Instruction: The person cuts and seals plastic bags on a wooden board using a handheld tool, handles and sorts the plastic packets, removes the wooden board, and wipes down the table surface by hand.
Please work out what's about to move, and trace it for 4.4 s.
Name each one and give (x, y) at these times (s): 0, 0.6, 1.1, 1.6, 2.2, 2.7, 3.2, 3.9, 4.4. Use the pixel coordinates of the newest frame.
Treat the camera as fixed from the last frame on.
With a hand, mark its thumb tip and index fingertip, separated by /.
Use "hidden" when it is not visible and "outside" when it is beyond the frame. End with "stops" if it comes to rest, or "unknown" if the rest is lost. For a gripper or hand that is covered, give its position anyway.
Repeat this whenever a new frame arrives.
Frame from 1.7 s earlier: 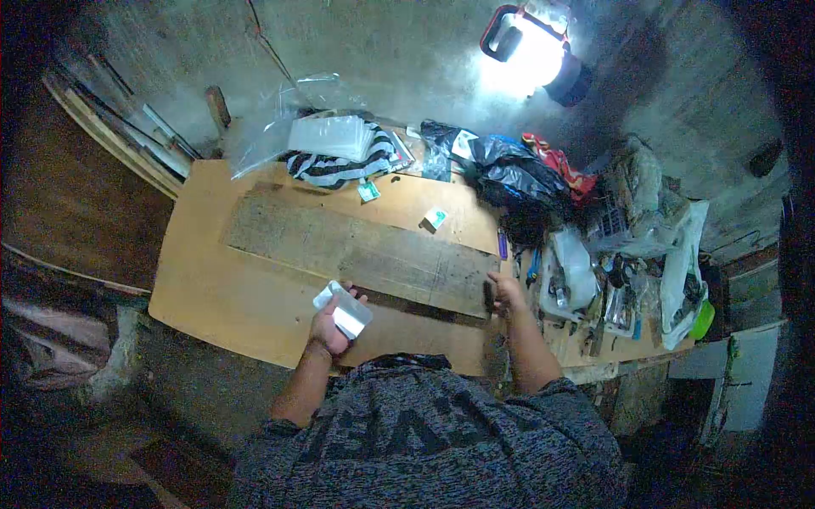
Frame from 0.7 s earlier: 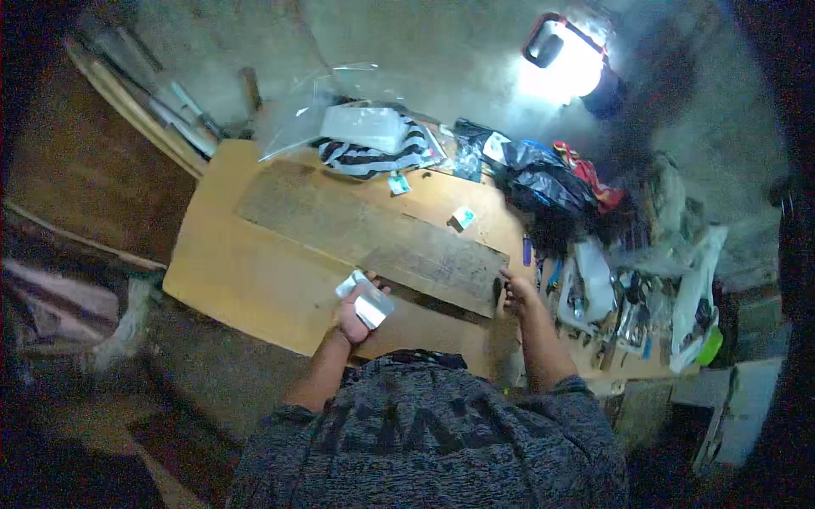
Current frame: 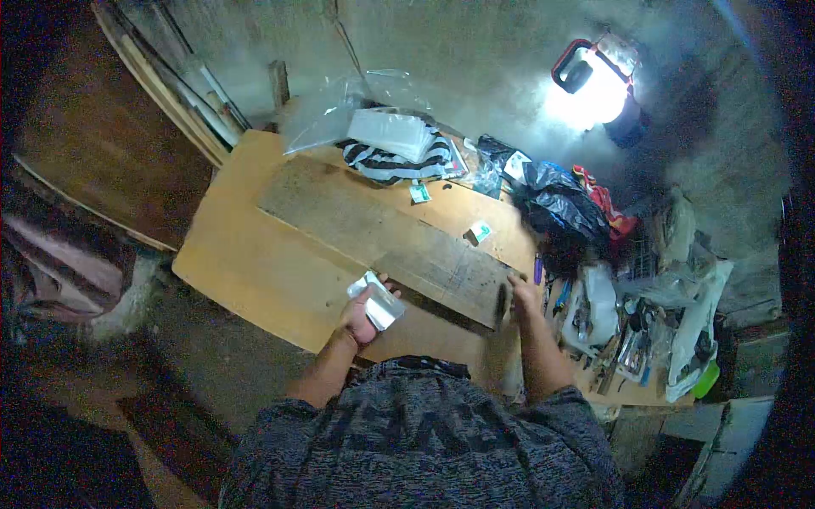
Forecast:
long wooden board: (385, 244) (382, 243) (375, 239) (359, 229) (202, 352) (206, 360) (224, 335) (202, 295) (191, 318)
small stack of clear plastic packets: (377, 300) (375, 302) (374, 302) (307, 343) (262, 433) (196, 458) (186, 443) (185, 429) (188, 404)
left hand: (369, 284)/(382, 276) (369, 286)/(380, 277) (367, 286)/(376, 279) (298, 333)/(314, 320) (260, 435)/(276, 424) (194, 459)/(204, 448) (187, 445)/(194, 438) (183, 430)/(193, 427) (180, 398)/(190, 389)
right hand: (511, 271)/(509, 279) (506, 263)/(502, 270) (502, 272)/(498, 278) (517, 275)/(513, 254) (205, 377)/(199, 339) (187, 340)/(191, 333) (219, 325)/(220, 316) (211, 313)/(200, 298) (198, 383)/(206, 374)

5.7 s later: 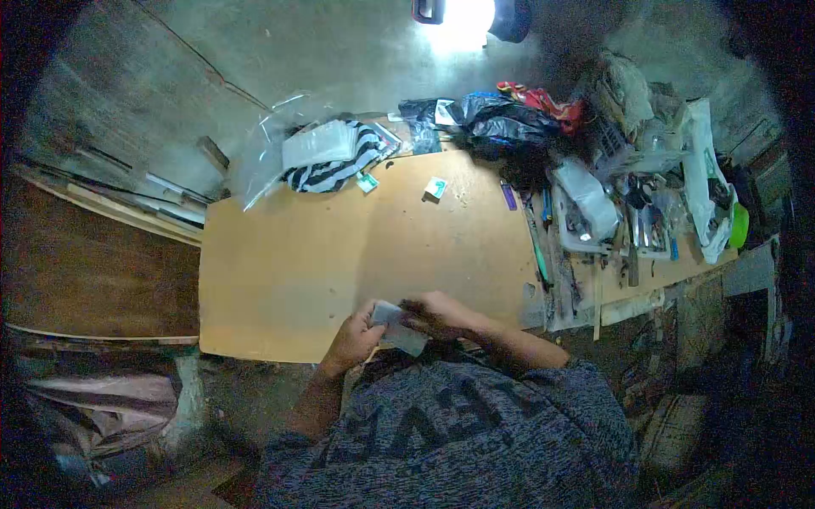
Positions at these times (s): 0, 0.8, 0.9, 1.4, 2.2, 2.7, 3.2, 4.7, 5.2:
small stack of clear plastic packets: (396, 326) (395, 282) (397, 283) (398, 282) (394, 285) (393, 285) (405, 277) (445, 198) (431, 169)
left hand: (383, 326)/(390, 312) (386, 274)/(393, 269) (387, 275)/(393, 271) (391, 276)/(394, 267) (388, 287)/(398, 282) (391, 287)/(397, 276) (381, 283)/(380, 277) (382, 285)/(363, 267) (382, 288)/(364, 267)
right hand: (408, 320)/(403, 308) (403, 278)/(404, 275) (402, 280)/(401, 275) (404, 280)/(404, 270) (399, 288)/(398, 276) (402, 287)/(397, 275) (414, 277)/(410, 264) (447, 194)/(444, 191) (434, 167)/(432, 167)

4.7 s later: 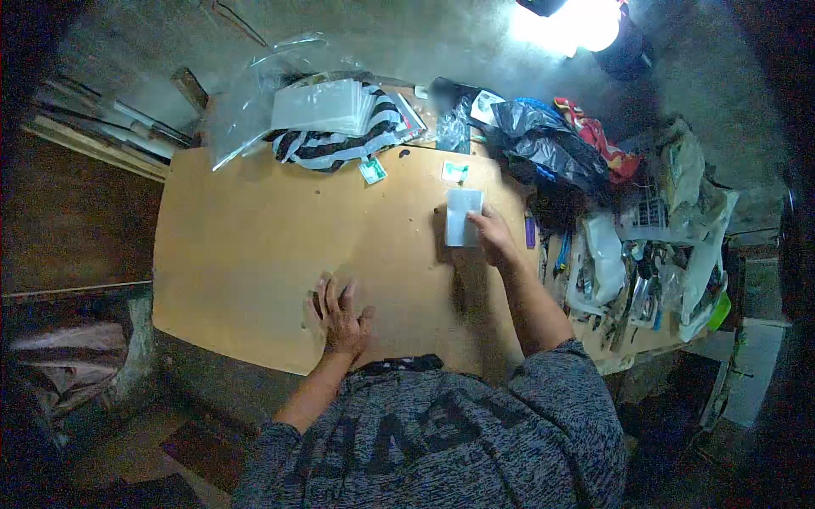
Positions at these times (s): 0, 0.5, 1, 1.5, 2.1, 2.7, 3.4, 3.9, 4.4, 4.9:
small stack of clear plastic packets: (463, 218) (451, 171) (473, 176) (486, 176) (493, 160) (555, 143) stops
small white and green box: (455, 172) (460, 176) (464, 180) (468, 183) (474, 181) stops
right hand: (467, 212)/(463, 205) (455, 169)/(453, 166) (476, 174)/(473, 172) (488, 172)/(487, 170) (497, 157)/(492, 151) (558, 139)/(554, 138) (585, 158)/(588, 152) (481, 329)/(484, 325) (585, 364)/(598, 360) (575, 349)/(584, 346)

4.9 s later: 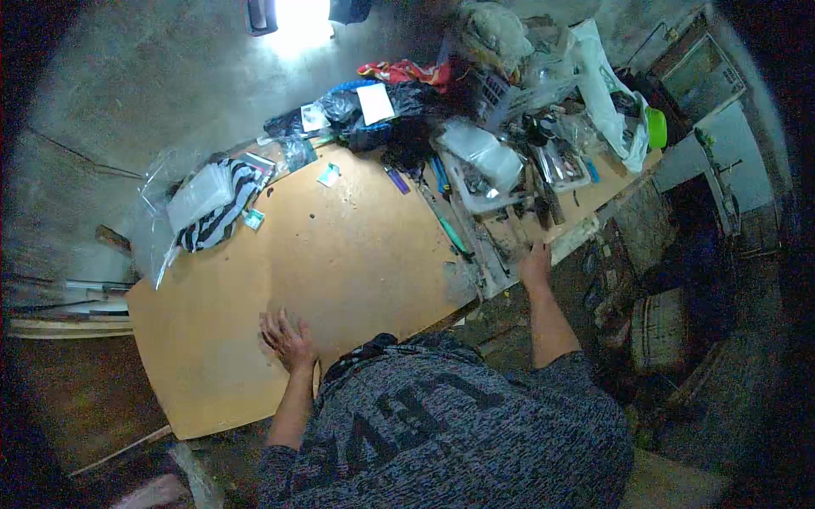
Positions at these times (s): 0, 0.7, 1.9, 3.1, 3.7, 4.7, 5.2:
flat wooden stick tool: (522, 238) (507, 235) (459, 132) (376, 110) (376, 111) (386, 112) (386, 112)
left hand: (302, 322)/(280, 310) (301, 321)/(280, 308) (302, 321)/(278, 307) (302, 321)/(278, 308) (303, 322)/(278, 308) (300, 359)/(278, 339) (286, 442)/(266, 443)
right hand: (520, 246)/(529, 239) (513, 244)/(516, 234) (475, 149)/(476, 133) (410, 132)/(406, 114) (400, 111)/(399, 100) (416, 280)/(417, 255) (350, 242)/(354, 209)

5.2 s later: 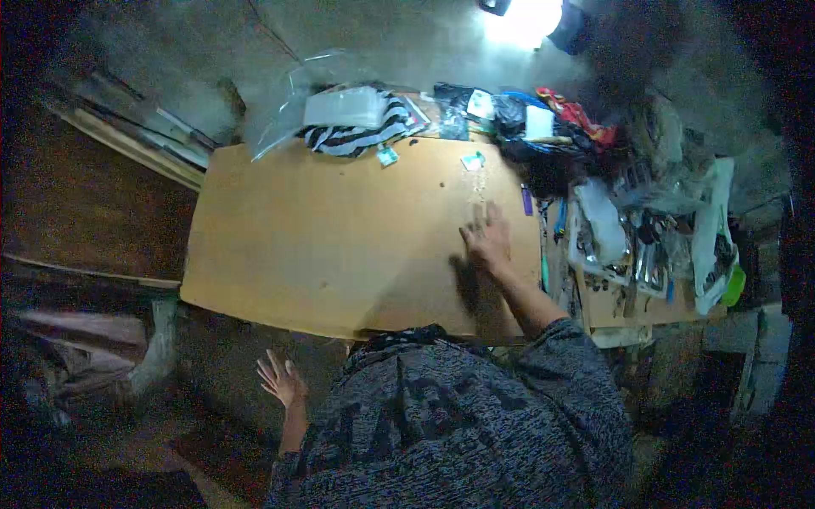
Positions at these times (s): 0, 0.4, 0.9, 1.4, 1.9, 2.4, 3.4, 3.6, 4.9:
left hand: (289, 361)/(268, 350) (305, 409)/(292, 399) (324, 423)/(316, 412) (302, 416)/(291, 407) (274, 424)/(278, 424) (285, 446)/(292, 445) (293, 449)/(296, 446) (231, 381)/(219, 374) (245, 290)/(227, 273)
right hand: (465, 227)/(484, 202) (385, 260)/(381, 231) (454, 214)/(479, 205) (400, 213)/(415, 196) (221, 288)/(223, 268) (352, 189)/(372, 179) (184, 399)/(184, 396) (202, 318)/(195, 293) (178, 250)/(181, 232)

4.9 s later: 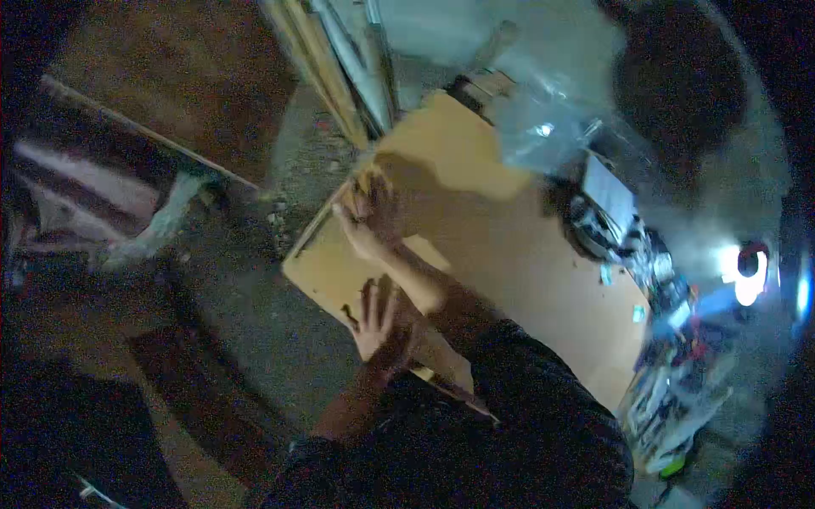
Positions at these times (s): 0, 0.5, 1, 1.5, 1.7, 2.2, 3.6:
left hand: (407, 324)/(395, 294) (419, 323)/(405, 294) (420, 329)/(399, 295) (388, 358)/(368, 334) (345, 369)/(337, 352) (386, 360)/(383, 338) (413, 486)/(422, 465)

